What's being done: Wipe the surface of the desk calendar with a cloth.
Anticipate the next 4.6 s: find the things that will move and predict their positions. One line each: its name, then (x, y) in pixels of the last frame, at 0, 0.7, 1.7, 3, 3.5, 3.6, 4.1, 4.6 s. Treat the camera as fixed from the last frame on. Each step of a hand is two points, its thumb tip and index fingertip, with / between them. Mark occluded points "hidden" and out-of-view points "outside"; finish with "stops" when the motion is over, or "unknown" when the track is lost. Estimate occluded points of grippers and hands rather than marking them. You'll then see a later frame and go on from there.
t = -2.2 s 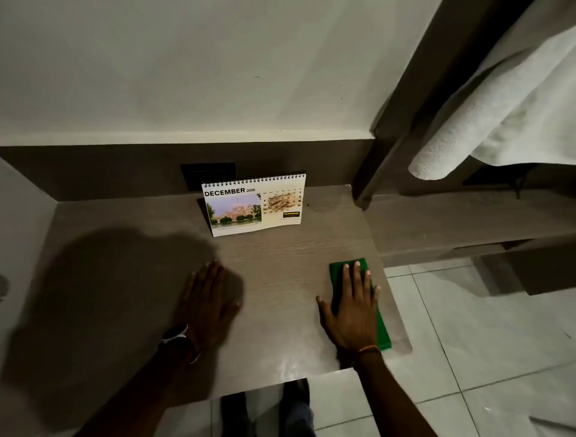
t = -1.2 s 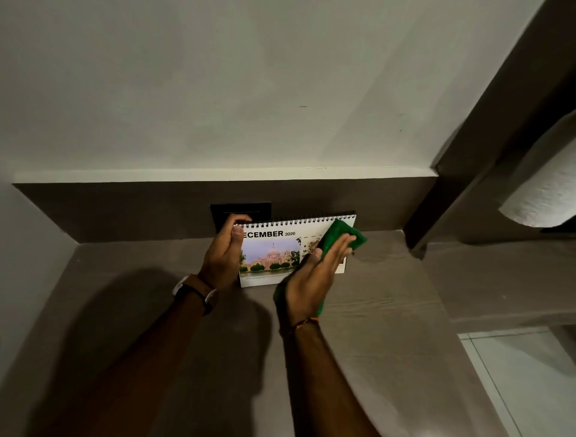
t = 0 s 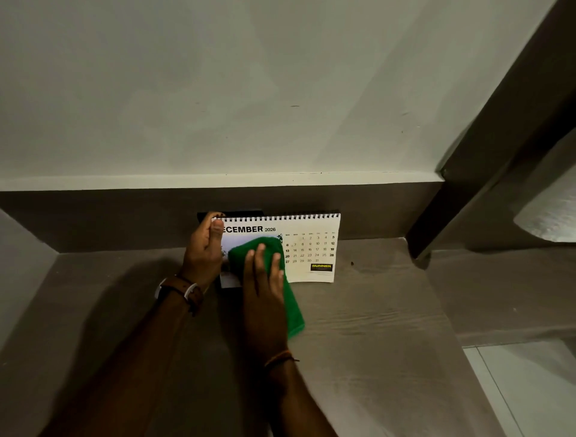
folded green cloth: (272, 282) (283, 281) (304, 261) (260, 288) (265, 280) (268, 292) (270, 255) (328, 271)
left hand: (221, 219)/(231, 222) (218, 218)/(228, 218) (218, 221)/(228, 217) (218, 220)/(222, 211) (224, 217)/(231, 216) (224, 218)/(233, 218) (222, 217)/(228, 220) (223, 217)/(226, 213)
right hand: (253, 289)/(255, 250) (268, 295)/(261, 254) (292, 278)/(306, 221) (225, 304)/(217, 280) (218, 295)/(212, 266) (238, 306)/(222, 283) (259, 259)/(256, 223) (318, 283)/(331, 237)

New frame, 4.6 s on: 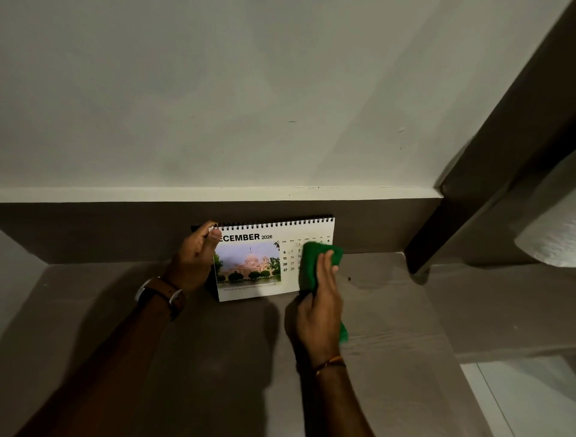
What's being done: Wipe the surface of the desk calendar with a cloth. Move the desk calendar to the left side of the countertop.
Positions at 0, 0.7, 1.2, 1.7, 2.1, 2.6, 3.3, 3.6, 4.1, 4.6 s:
spiral-bound desk calendar: (274, 259) (273, 258) (273, 259) (273, 257) (274, 257) (277, 263) (281, 267) (274, 266) (276, 277) (273, 278)
folded green cloth: (324, 288) (327, 293) (296, 310) (296, 294) (252, 278) (372, 360) (386, 382) stops
left hand: (218, 232)/(221, 227) (216, 233)/(216, 222) (218, 232)/(224, 236) (217, 231)/(224, 225) (216, 231)/(215, 220) (220, 231)/(224, 228) (225, 247)/(228, 225) (223, 286)/(214, 276) (222, 296)/(217, 284) (220, 297)/(225, 287)
right hand: (314, 301)/(328, 253) (314, 298)/(324, 249) (275, 316)/(271, 281) (293, 291)/(328, 272) (232, 281)/(238, 247) (356, 343)/(376, 317) (318, 290)/(329, 272) (315, 297)/(326, 271) (314, 299)/(328, 272) (314, 303)/(325, 289)

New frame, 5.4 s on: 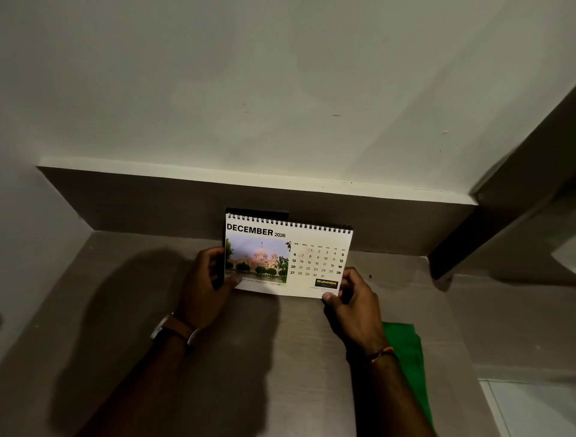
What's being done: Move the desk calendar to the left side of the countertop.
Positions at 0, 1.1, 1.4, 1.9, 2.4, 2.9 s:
spiral-bound desk calendar: (287, 256) (156, 264) (129, 265) (126, 269) stops
folded green cloth: (404, 375) (404, 375) (404, 375) (404, 375) (404, 375) outside
left hand: (238, 280)/(227, 250) (97, 284)/(79, 259) (73, 294)/(61, 264) (198, 327)/(187, 309) (322, 356)/(302, 307) (320, 358)/(303, 310)
right hand: (326, 296)/(327, 277) (206, 289)/(207, 268) (180, 295)/(185, 272) (229, 293)/(231, 272) (367, 404)/(388, 351) outside/(436, 409)

